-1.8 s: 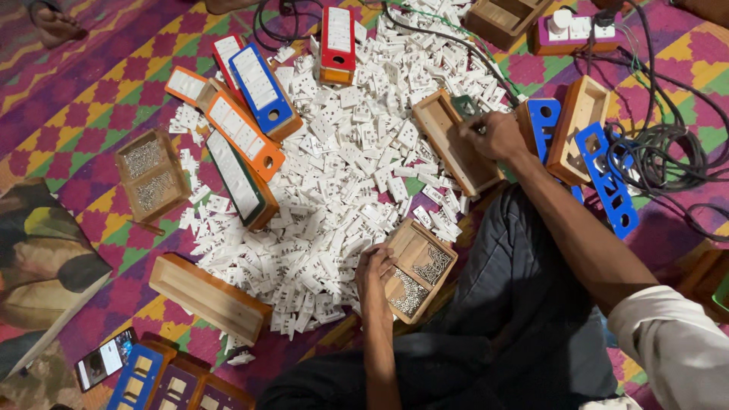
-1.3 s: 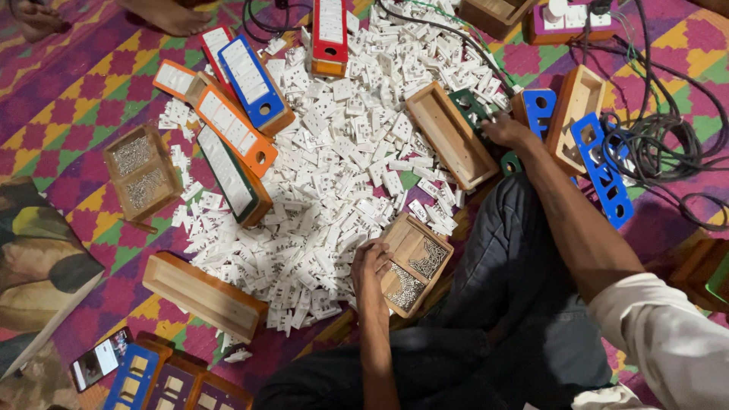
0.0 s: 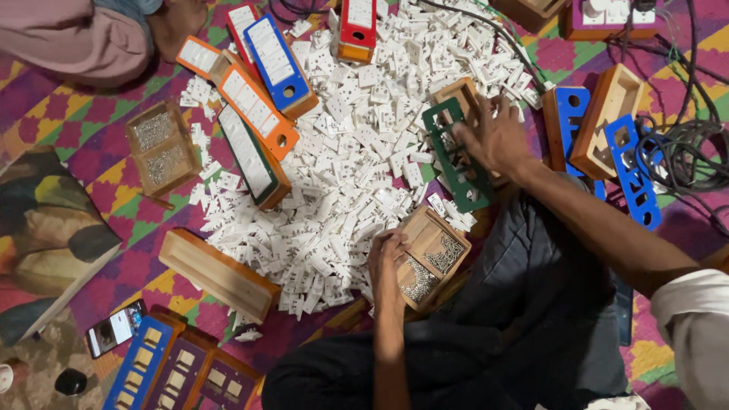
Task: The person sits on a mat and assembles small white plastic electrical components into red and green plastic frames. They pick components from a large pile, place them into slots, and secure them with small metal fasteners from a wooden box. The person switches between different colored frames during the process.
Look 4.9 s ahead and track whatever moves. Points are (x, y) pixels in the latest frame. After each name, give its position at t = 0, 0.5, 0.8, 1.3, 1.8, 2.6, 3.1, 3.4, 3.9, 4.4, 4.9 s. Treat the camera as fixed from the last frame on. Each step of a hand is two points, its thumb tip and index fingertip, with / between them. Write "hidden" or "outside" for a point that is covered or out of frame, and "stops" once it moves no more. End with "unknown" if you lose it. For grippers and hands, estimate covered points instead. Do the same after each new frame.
dark green plastic faceplate: (457, 155) (477, 113) (467, 128) (494, 131) (409, 240) (368, 193) (398, 205) (372, 213) (343, 265) (302, 224) (357, 206)
long open wooden box: (469, 134) (468, 140) (467, 142) (490, 139) (488, 146) stops
small white socket module: hidden hidden hidden hidden hidden (395, 238) (394, 249) (394, 255) (401, 296) (340, 256) (382, 246)
left hand: (394, 238)/(398, 232) (395, 239)/(401, 235) (394, 240)/(400, 236) (397, 240)/(401, 237) (381, 239)/(384, 233) (363, 239)/(359, 218) (377, 242)/(388, 222) (411, 255)/(378, 233) (433, 287)/(406, 265) (357, 249)/(342, 241) (396, 249)/(383, 236)
right hand: (458, 133)/(481, 98) (454, 137)/(494, 90) (456, 155)/(489, 106) (506, 168)/(521, 129) (446, 215)/(398, 201) (409, 243)/(398, 241) (410, 250)/(401, 240) (411, 248)/(405, 232) (426, 258)/(416, 248) (418, 254)/(418, 249) (400, 231)/(389, 230)

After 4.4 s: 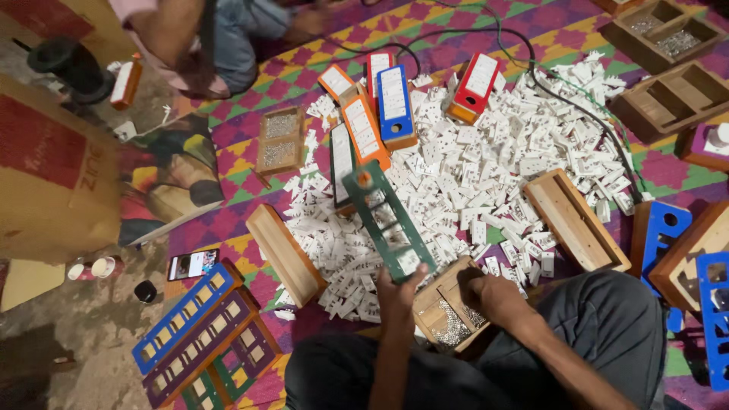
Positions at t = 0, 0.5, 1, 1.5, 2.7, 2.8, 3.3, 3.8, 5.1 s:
dark green plastic faceplate: (388, 224) (435, 232) (432, 231) (417, 223) (428, 232) (428, 231) (427, 232) (424, 227) (419, 227)
small white socket module: (409, 262) (444, 273) (440, 270) (428, 264) (440, 272) (439, 271) (433, 266) (430, 264) (424, 265)
left hand: (426, 261)/(414, 251) (457, 280)/(448, 265) (455, 276)/(448, 264) (440, 270)/(430, 259) (450, 281)/(441, 264) (450, 280)/(441, 265) (444, 274)/(438, 264) (439, 275)/(434, 261) (433, 273)/(430, 262)
right hand: (473, 299)/(474, 295) (464, 268)/(454, 264) (462, 276)/(452, 271) (465, 267)/(462, 282) (456, 271)/(450, 264) (454, 272)/(449, 264) (452, 267)/(448, 258) (448, 268)/(444, 259) (441, 278)/(443, 274)

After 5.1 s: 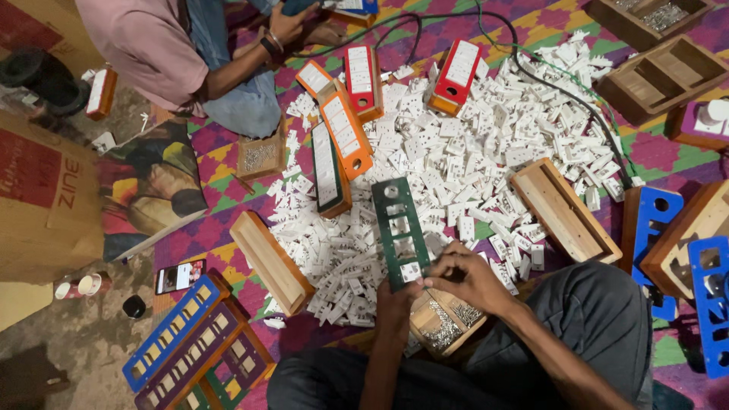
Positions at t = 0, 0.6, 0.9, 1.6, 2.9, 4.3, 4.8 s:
dark green plastic faceplate: (401, 233) (391, 240) (386, 245) (382, 250) (386, 255) (396, 260) (401, 254)
small white socket module: (410, 272) (404, 277) (397, 279) (405, 288) (403, 296) (410, 301) (409, 299)
left hand: (419, 281)/(416, 268) (410, 276)/(399, 265) (401, 272)/(392, 267) (404, 279)/(391, 276) (407, 284)/(395, 280) (414, 288)/(403, 278) (406, 276)/(373, 265)
right hand: (426, 287)/(429, 282) (435, 270)/(437, 259) (652, 195)/(554, 128) (459, 263)/(453, 247) (460, 237)/(457, 227) (497, 209)/(481, 215) (497, 209)/(475, 216)

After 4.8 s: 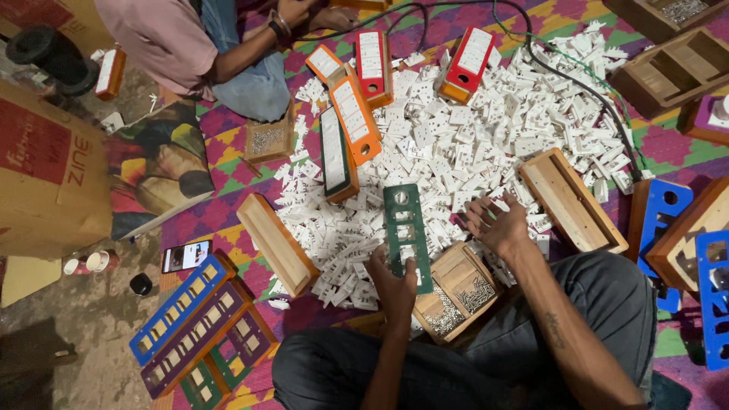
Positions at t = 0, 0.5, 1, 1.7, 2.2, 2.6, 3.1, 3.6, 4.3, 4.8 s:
small bright green container: hidden hidden (376, 87) (379, 132) (381, 167) (438, 204) (435, 198) (439, 203) (430, 202) (426, 202)
left hand: (411, 258)/(379, 247) (386, 251)/(394, 245) (405, 254)/(396, 245) (429, 238)/(409, 240) (400, 234)/(409, 225) (433, 211)/(441, 206) (424, 198)/(436, 197) (431, 200)/(432, 194) (420, 201)/(433, 194) (418, 202)/(429, 195)
right hand: (506, 195)/(483, 201) (481, 191)/(451, 194) (451, 172)/(440, 177) (366, 102)/(367, 93) (387, 187)/(383, 156) (447, 221)/(432, 199) (448, 209)/(438, 191) (443, 211)/(433, 193) (455, 193)/(453, 192) (430, 216)/(426, 209)

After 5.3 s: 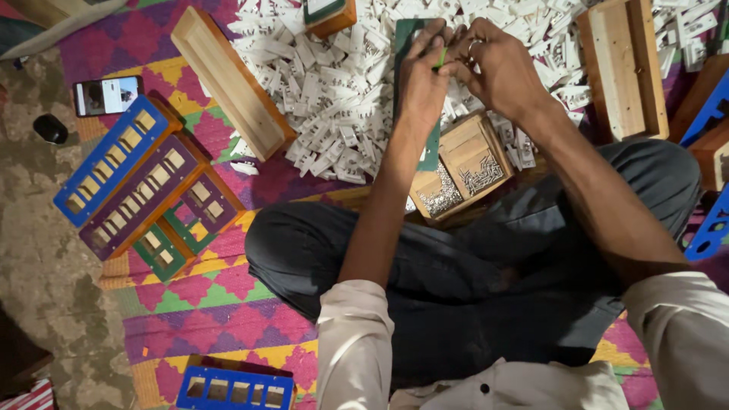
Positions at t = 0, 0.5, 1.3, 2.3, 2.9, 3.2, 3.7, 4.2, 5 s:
small bright green container: (441, 57) (437, 51) (429, 41) (446, 45) (453, 45) (456, 46) (436, 35) (472, 59) (478, 62)
left hand: (439, 41)/(443, 25) (454, 37)/(459, 26) (412, 26)/(437, 20) (452, 37)/(466, 29) (456, 43)/(468, 33) (448, 43)/(461, 36) (420, 26)/(443, 14) (478, 62)/(482, 53) (462, 62)/(475, 50)
right hand: (448, 71)/(452, 57) (453, 64)/(462, 47) (443, 70)/(434, 58) (460, 70)/(463, 59) (465, 68)/(468, 52) (457, 53)/(460, 39) (454, 61)/(442, 53) (494, 14)/(478, 30) (474, 76)/(460, 41)

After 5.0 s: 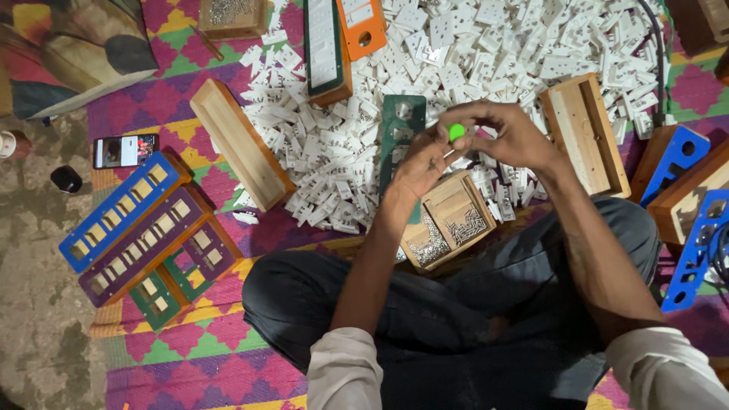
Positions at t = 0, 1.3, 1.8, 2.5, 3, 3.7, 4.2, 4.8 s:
small bright green container: (457, 133) (459, 126) (462, 122) (453, 123) (453, 121) (444, 117) (437, 116) (414, 103)
left hand: (444, 132)/(455, 123) (450, 129)/(454, 117) (452, 130)/(456, 117) (447, 131)/(443, 115) (443, 124)/(449, 112) (441, 123)/(446, 109) (434, 117)/(435, 105) (402, 107)/(417, 103)
right hand: (453, 145)/(440, 118) (460, 137)/(451, 114) (462, 131)/(456, 118) (461, 137)/(448, 112) (486, 98)/(469, 96) (454, 128)/(454, 113) (450, 133)/(450, 125) (445, 165)/(426, 144)

